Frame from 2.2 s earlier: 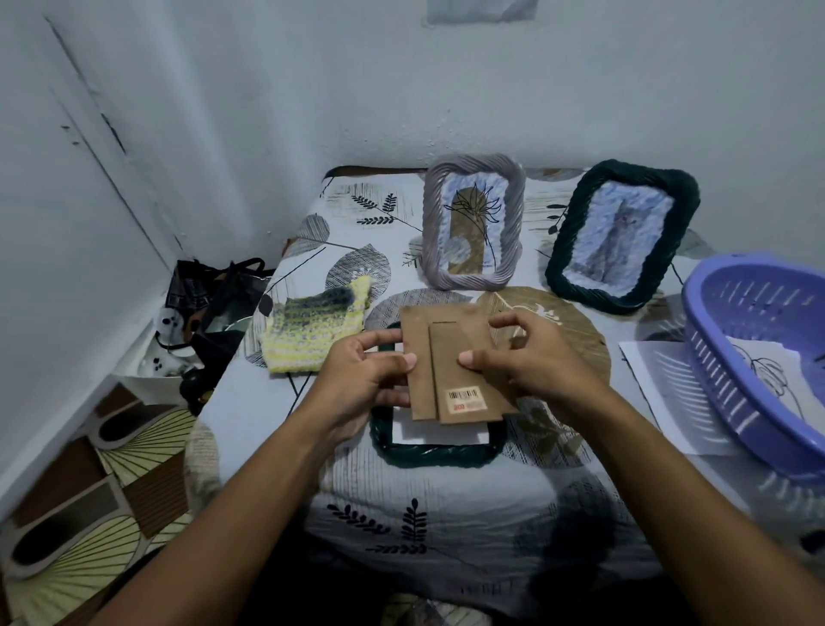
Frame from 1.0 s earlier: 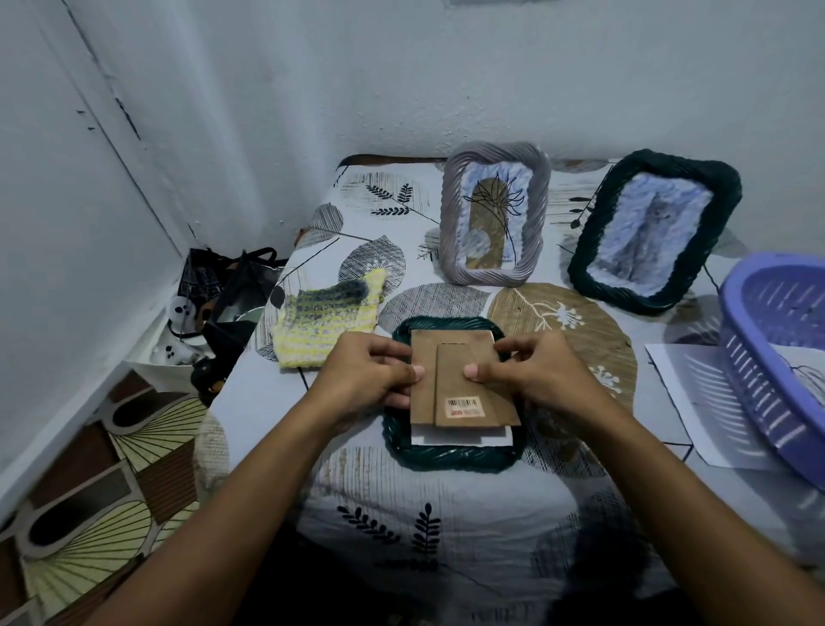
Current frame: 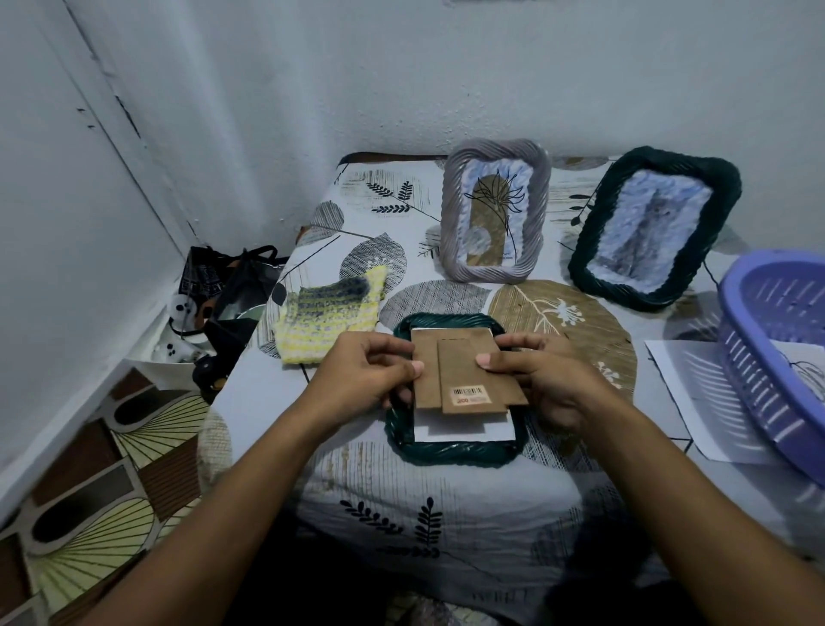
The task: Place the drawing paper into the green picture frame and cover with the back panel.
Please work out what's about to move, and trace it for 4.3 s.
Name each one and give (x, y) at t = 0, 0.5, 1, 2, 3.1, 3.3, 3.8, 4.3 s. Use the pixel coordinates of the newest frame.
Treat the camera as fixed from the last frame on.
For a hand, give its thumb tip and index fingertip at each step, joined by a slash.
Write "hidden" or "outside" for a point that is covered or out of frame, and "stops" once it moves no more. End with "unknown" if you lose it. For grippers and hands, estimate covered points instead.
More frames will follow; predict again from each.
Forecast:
brown cardboard back panel: (464, 369) (465, 367) (464, 375) (458, 378) (458, 383) stops
left hand: (416, 368)/(415, 354) (428, 458)/(421, 409) (418, 469)/(424, 405) (416, 463)/(420, 396) (415, 467)/(421, 394) (416, 467)/(422, 392) (418, 462)/(415, 399) (420, 456)/(417, 393)
right hand: (476, 367)/(485, 346) (479, 365)/(483, 344) (476, 373)/(490, 341) (468, 376)/(487, 349) (463, 378)/(486, 359) (462, 379)/(490, 368) (461, 381)/(483, 373) (456, 382)/(485, 369)

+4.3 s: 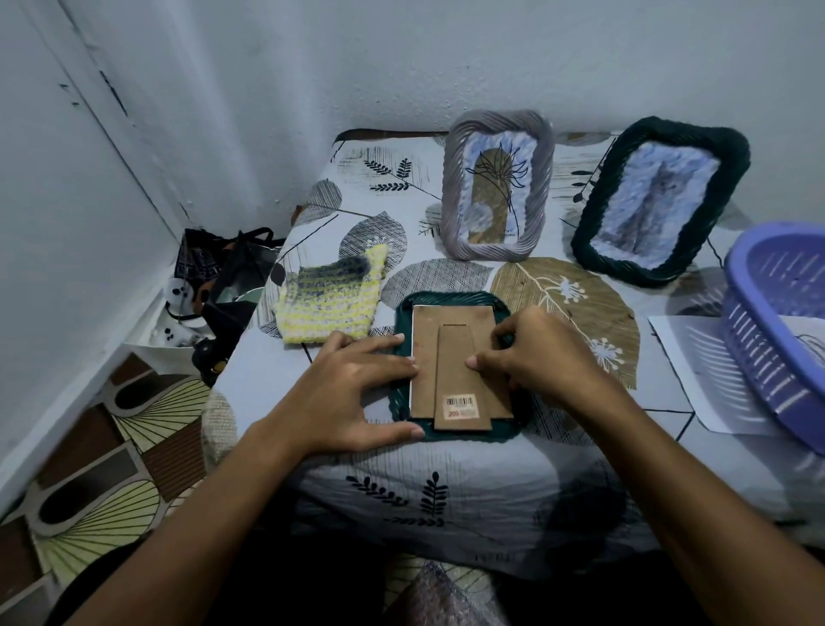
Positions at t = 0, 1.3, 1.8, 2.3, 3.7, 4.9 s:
left hand: (426, 431)/(420, 371) (428, 403)/(425, 321) (427, 405)/(426, 322) (426, 406)/(425, 322) (410, 302)/(419, 294) (416, 303)/(420, 297)
right hand: (460, 359)/(488, 347) (489, 400)/(476, 319) (489, 400)/(476, 321) (489, 398)/(478, 320) (501, 306)/(490, 295) (496, 302)/(489, 296)

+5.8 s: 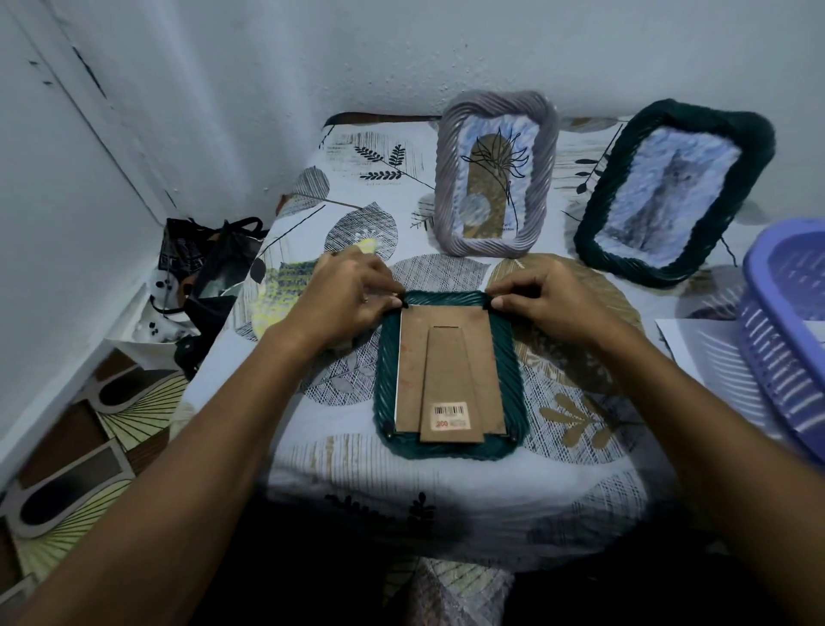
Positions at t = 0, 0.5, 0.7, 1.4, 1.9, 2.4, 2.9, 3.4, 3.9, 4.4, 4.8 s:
left hand: (404, 299)/(405, 288) (403, 414)/(395, 391) (416, 461)/(390, 409) (411, 444)/(378, 402) (411, 443)/(383, 401) (420, 454)/(397, 405) (424, 466)/(405, 415) (422, 462)/(405, 409) (468, 495)/(443, 399) (516, 503)/(501, 405) (504, 495)/(502, 403)
right hand: (495, 298)/(484, 288) (512, 404)/(510, 387) (512, 440)/(516, 412) (493, 445)/(515, 408) (493, 443)/(511, 407) (492, 444)/(508, 410) (494, 445)/(510, 411) (493, 446)/(505, 413) (492, 447)/(505, 418) (494, 449)/(506, 415) (496, 445)/(506, 410)

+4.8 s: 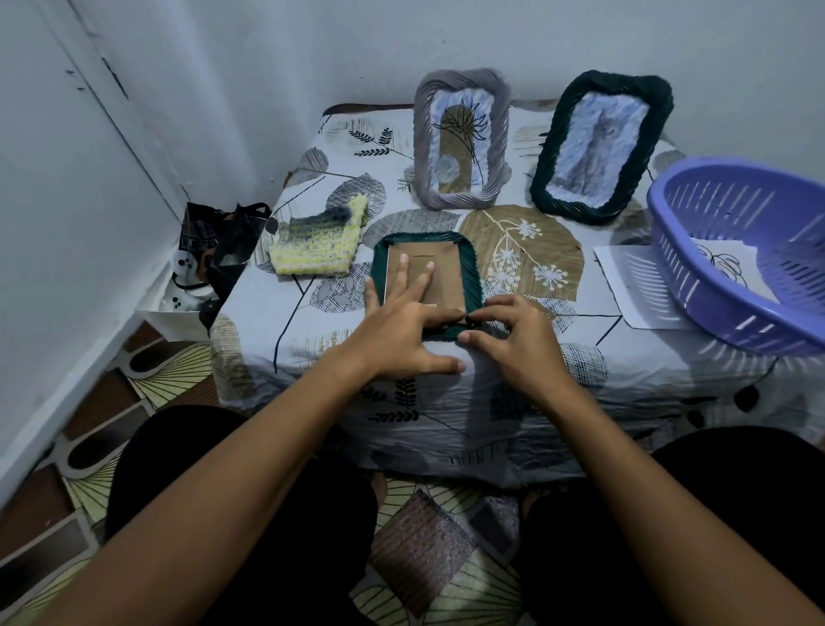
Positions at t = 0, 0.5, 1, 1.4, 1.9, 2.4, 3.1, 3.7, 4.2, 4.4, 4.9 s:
left hand: (466, 364)/(465, 304) (468, 366)/(466, 307) (452, 353)/(445, 277) (403, 343)/(378, 315) (400, 335)/(376, 311) (399, 336)/(379, 312) (403, 338)/(383, 302) (397, 341)/(379, 318) (396, 338)/(381, 317) (395, 339)/(384, 319) (390, 333)/(382, 320)
right hand: (460, 332)/(469, 310) (462, 335)/(467, 314) (467, 336)/(470, 319) (457, 348)/(468, 318) (454, 340)/(461, 310) (453, 339)/(460, 309) (453, 337)/(461, 307) (399, 350)/(386, 301) (405, 351)/(385, 304) (403, 357)/(387, 304) (396, 363)/(388, 305)

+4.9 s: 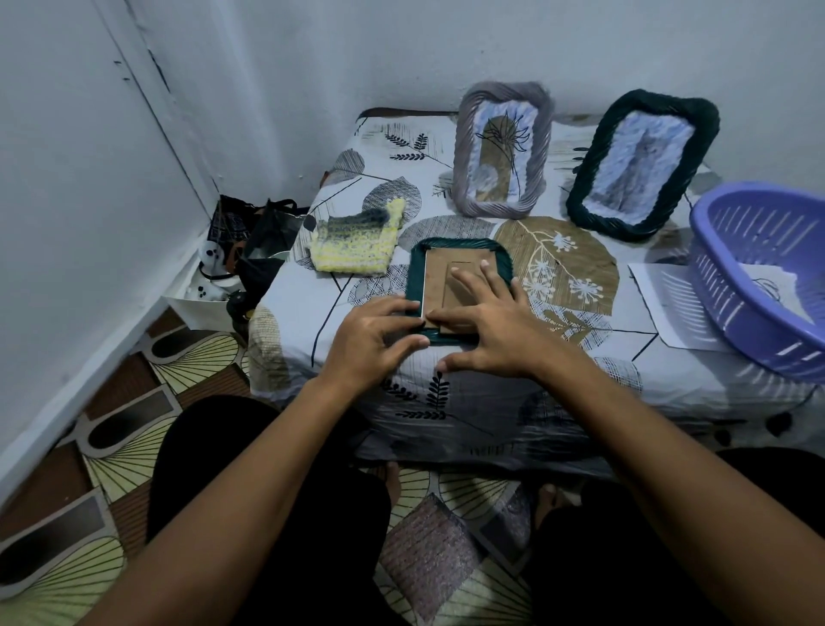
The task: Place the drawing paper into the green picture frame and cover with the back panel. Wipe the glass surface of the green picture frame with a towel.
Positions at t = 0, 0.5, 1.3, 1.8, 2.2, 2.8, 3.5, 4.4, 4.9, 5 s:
brown cardboard back panel: (455, 285) (455, 285) (455, 285) (455, 285) (463, 277) (498, 211) hidden hidden hidden hidden
dark green picture frame: (462, 290) (462, 290) (462, 290) (462, 290) (466, 277) (514, 202) (489, 257) (495, 282) (496, 276) (492, 274)
left hand: (428, 336)/(418, 322) (433, 342)/(420, 318) (436, 341)/(424, 319) (414, 297)/(411, 282) (433, 252)/(424, 275) (521, 163)/(511, 183) (437, 235)/(456, 234) (478, 284)/(456, 260) (483, 327)/(461, 250) (477, 317)/(459, 237)
right hand: (432, 365)/(426, 308) (491, 339)/(507, 296) (498, 351)/(502, 325) (532, 298)/(528, 285) (521, 275)/(517, 269) (519, 206)/(528, 177) (551, 253)/(542, 247) (528, 287)/(536, 260) (513, 331)/(529, 255) (502, 304)/(518, 250)

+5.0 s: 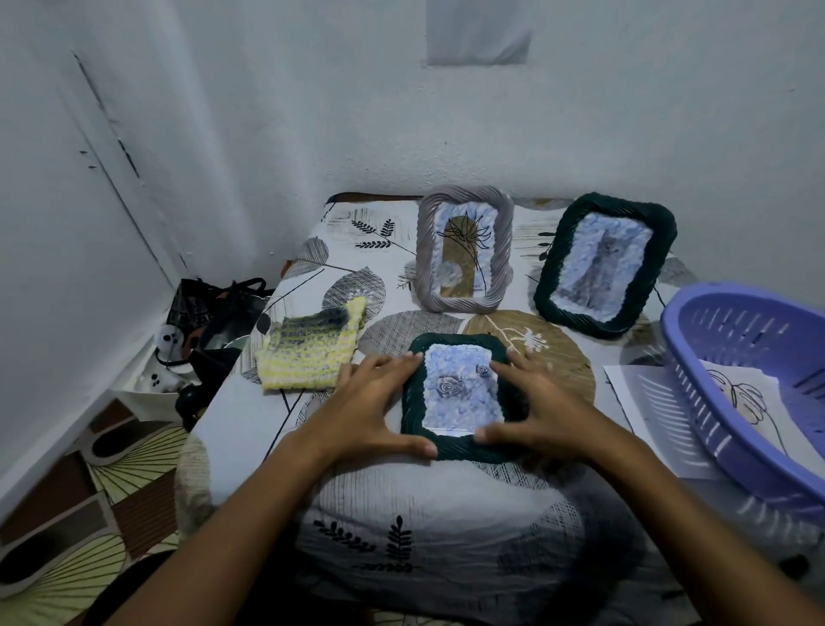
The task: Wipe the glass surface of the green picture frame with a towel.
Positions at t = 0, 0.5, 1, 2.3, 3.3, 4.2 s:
yellow and grey knitted towel: (308, 348) (315, 350) (386, 329) (469, 348) (470, 402) (521, 408)
left hand: (439, 455)/(421, 347) (333, 383)/(296, 334) (369, 381)/(360, 333) (442, 457)/(419, 362) (442, 453)/(424, 382) (444, 463)/(421, 366)
right hand: (468, 434)/(486, 357) (341, 338)/(344, 342) (390, 315)/(383, 321) (426, 358)/(432, 338) (434, 444)/(422, 407) (497, 443)/(482, 410)

